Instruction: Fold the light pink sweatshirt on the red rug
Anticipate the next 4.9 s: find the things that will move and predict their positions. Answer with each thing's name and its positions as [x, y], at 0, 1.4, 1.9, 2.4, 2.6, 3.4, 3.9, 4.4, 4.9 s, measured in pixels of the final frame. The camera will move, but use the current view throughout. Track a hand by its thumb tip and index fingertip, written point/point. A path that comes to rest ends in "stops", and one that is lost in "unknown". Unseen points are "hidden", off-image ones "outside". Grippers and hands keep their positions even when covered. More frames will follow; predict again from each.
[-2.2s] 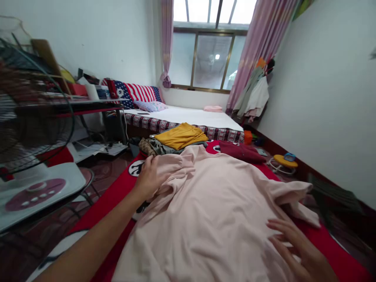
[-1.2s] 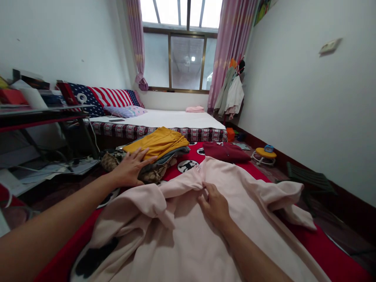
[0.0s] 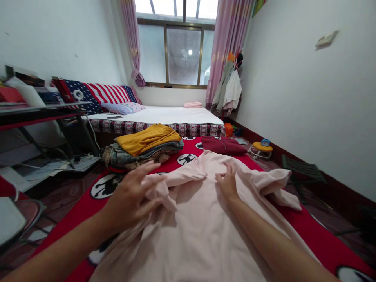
light pink sweatshirt: [203, 219] [204, 219] [203, 229] [204, 236] [202, 234] [207, 213] [196, 226] [196, 231] [202, 239]
left hand: [158, 193]/[166, 178] [163, 162]/[164, 147] [124, 260]/[130, 224] outside/[93, 281] outside [190, 169]/[187, 161] [180, 205]/[182, 190] [124, 189]/[114, 188] [130, 124]/[126, 114]

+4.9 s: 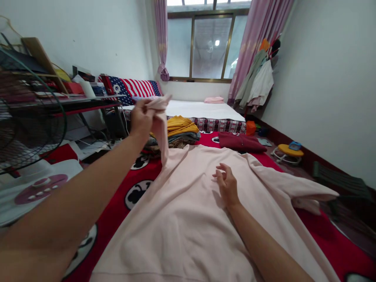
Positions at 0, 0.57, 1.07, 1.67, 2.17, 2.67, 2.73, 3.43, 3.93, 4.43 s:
light pink sweatshirt: [209, 211] [214, 219] [213, 213] [226, 202] [221, 196] [222, 201] [221, 203] [224, 209] [226, 201] [225, 196]
left hand: [159, 113]/[156, 104] [145, 225]/[150, 201] unknown
right hand: [219, 170]/[219, 165] [221, 174]/[221, 162] [222, 138]/[225, 141] [217, 147]/[213, 144] [202, 138]/[201, 140] [217, 145]/[214, 142] [223, 146]/[221, 143] [238, 175]/[230, 161] [223, 227]/[212, 227] [236, 219]/[223, 222]

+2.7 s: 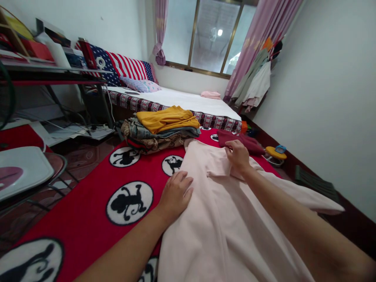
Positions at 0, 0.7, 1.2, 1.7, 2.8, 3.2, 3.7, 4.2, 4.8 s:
light pink sweatshirt: [223, 211] [228, 220] [239, 218] [232, 207] [230, 215] [233, 220] [221, 213] [216, 211] [219, 211]
left hand: [190, 188]/[194, 181] [189, 183]/[188, 172] [191, 178]/[189, 170] [204, 167]/[204, 157] [192, 158]/[192, 152] [193, 159]/[192, 162] [197, 182]/[196, 174] [191, 178]/[187, 166] [193, 179]/[194, 165]
right hand: [228, 147]/[225, 144] [244, 182]/[236, 166] [240, 257]/[225, 254] [251, 241]/[235, 244] [285, 156]/[288, 145] outside/[243, 271] [227, 172]/[227, 167] [209, 153]/[211, 145] [200, 156]/[202, 152]

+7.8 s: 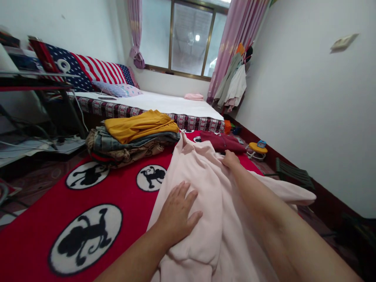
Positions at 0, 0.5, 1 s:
right hand: [219, 159]/[223, 154] [224, 146]/[223, 142] [189, 145]/[189, 144]

